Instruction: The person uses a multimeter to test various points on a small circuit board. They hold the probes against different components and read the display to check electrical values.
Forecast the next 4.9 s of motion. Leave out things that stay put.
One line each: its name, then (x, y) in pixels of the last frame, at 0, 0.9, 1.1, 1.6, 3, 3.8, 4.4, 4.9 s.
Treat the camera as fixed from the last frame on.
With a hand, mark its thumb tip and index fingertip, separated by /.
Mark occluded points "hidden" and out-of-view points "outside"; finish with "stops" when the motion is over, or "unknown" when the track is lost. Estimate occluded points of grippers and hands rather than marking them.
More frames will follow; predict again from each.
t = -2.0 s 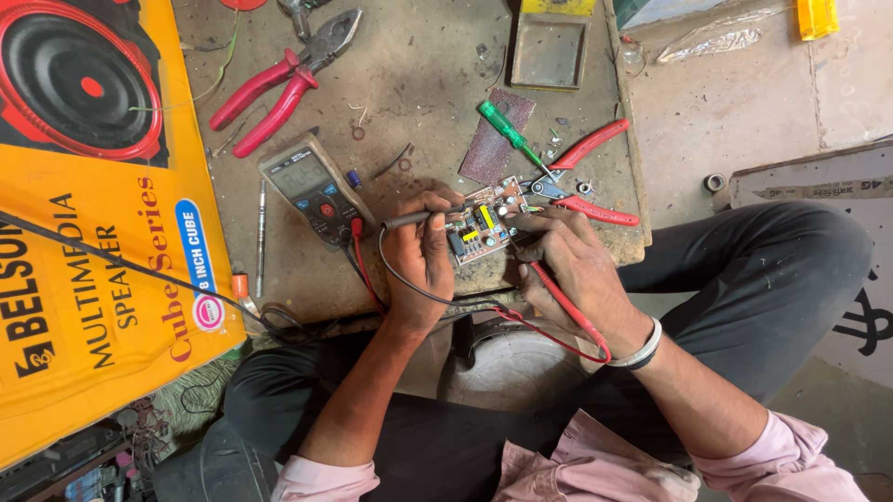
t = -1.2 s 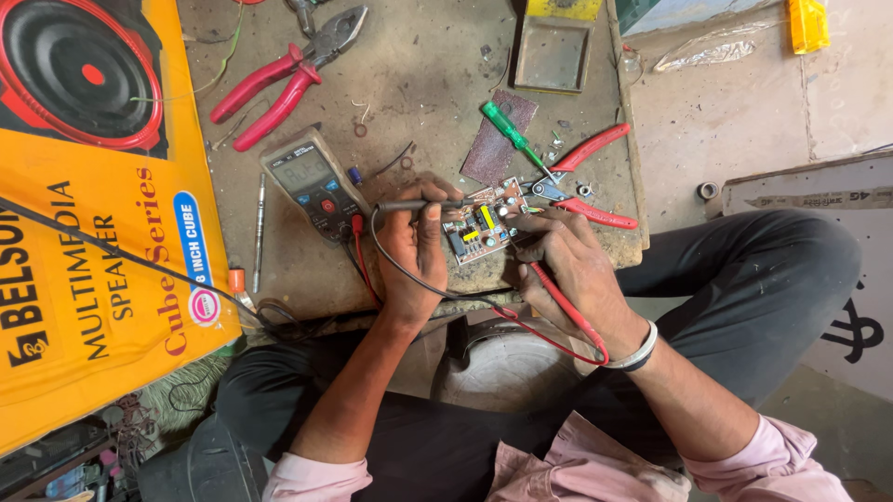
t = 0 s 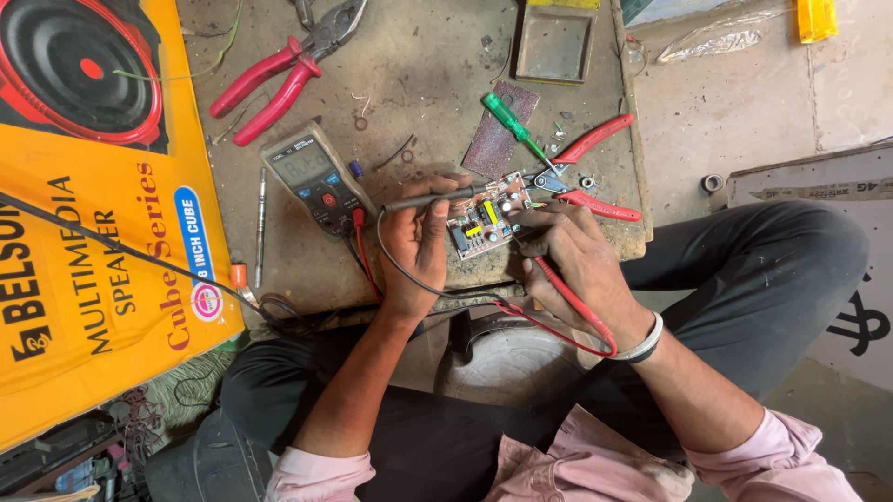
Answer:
black multimeter probe: (435, 198) (447, 212) (443, 212) (442, 207) (443, 212) (445, 210) (450, 205) (435, 195)
left hand: (445, 203)/(453, 185) (463, 208)/(467, 193) (461, 206)/(466, 191) (454, 208)/(458, 192) (463, 209)/(468, 197) (461, 211)/(467, 196) (463, 208)/(466, 187) (449, 199)/(455, 182)

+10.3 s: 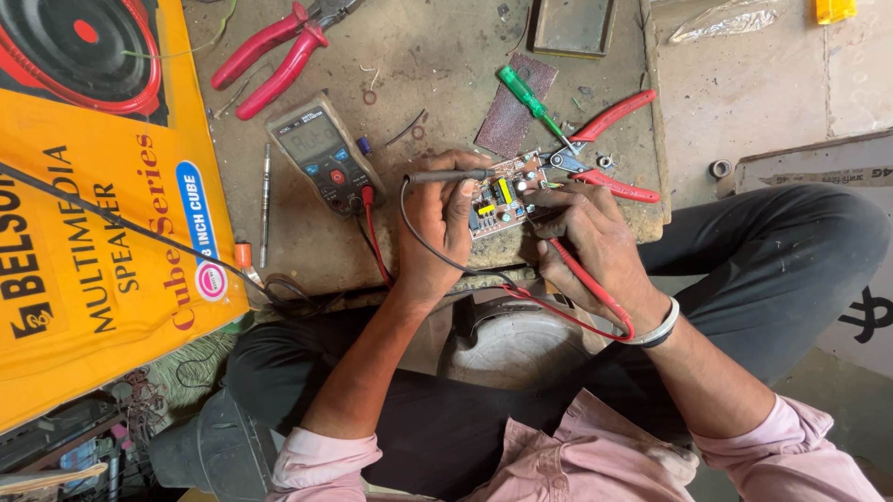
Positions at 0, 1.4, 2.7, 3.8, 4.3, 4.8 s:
black multimeter probe: (449, 176) (420, 169) (439, 177) (449, 177) (451, 178) (443, 180)
left hand: (470, 183)/(473, 161) (449, 177)/(450, 163) (458, 184)/(458, 166) (467, 181)/(470, 167) (468, 184)/(470, 170) (468, 200)/(476, 188)

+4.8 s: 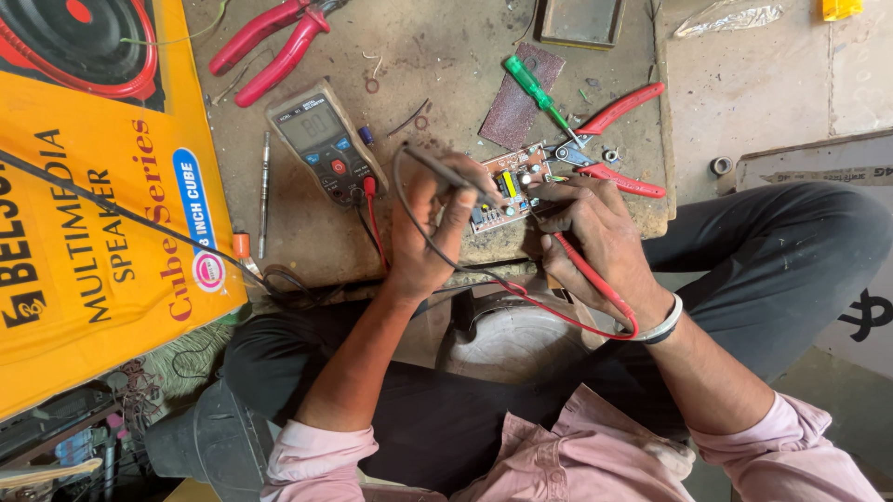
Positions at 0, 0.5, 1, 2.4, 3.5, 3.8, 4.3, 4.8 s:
black multimeter probe: (446, 173) (476, 185) (475, 185) (486, 189) (459, 220) stops
left hand: (472, 194)/(480, 181) (491, 201)/(498, 179) (495, 205)/(499, 181) (495, 207)/(503, 188) (477, 228)/(475, 208) stops

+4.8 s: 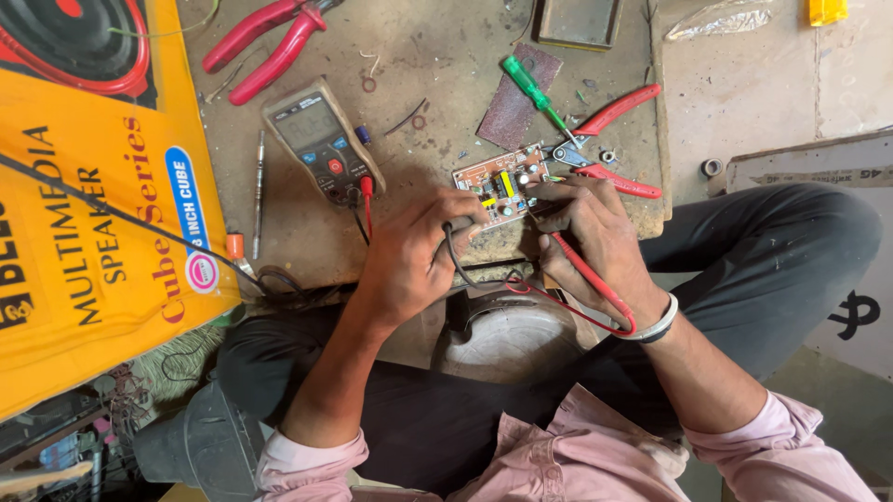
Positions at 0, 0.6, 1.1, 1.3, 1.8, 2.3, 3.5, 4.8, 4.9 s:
black multimeter probe: (462, 223) (485, 222) (501, 216) (484, 216) (479, 215) (479, 214) (470, 222) (469, 222) (462, 224)
left hand: (474, 232)/(476, 211) (487, 223)/(501, 175) (495, 224)/(508, 172) (489, 221)/(504, 188) (482, 220)/(495, 201) stops

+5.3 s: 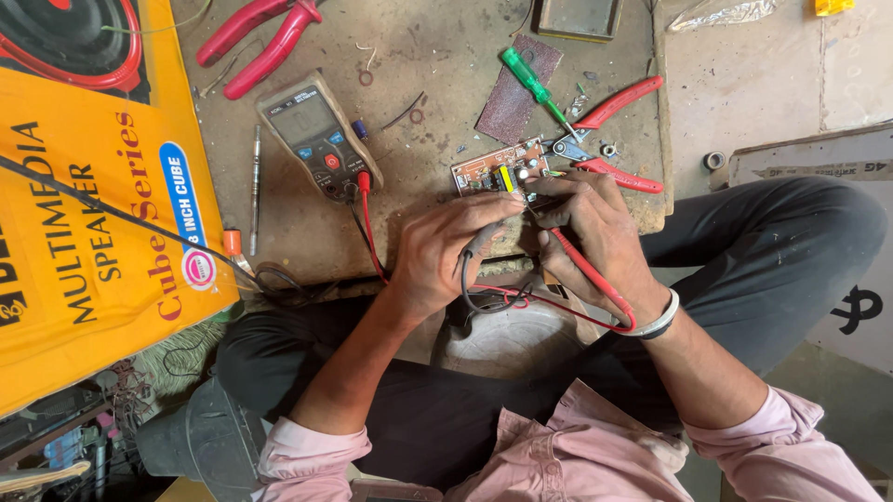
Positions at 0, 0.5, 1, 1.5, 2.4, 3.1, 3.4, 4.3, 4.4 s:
black multimeter probe: (486, 234) (474, 213) (479, 229) (474, 224) (473, 221) (453, 238) (454, 239) (465, 234) (466, 232)
left hand: (503, 225)/(513, 205) (493, 215)/(505, 196) (493, 223)/(507, 218) (495, 223)/(504, 212) (495, 221)/(505, 209) (485, 233)/(486, 230) (483, 234)/(487, 230) (492, 231)/(484, 224) (491, 230)/(484, 225)

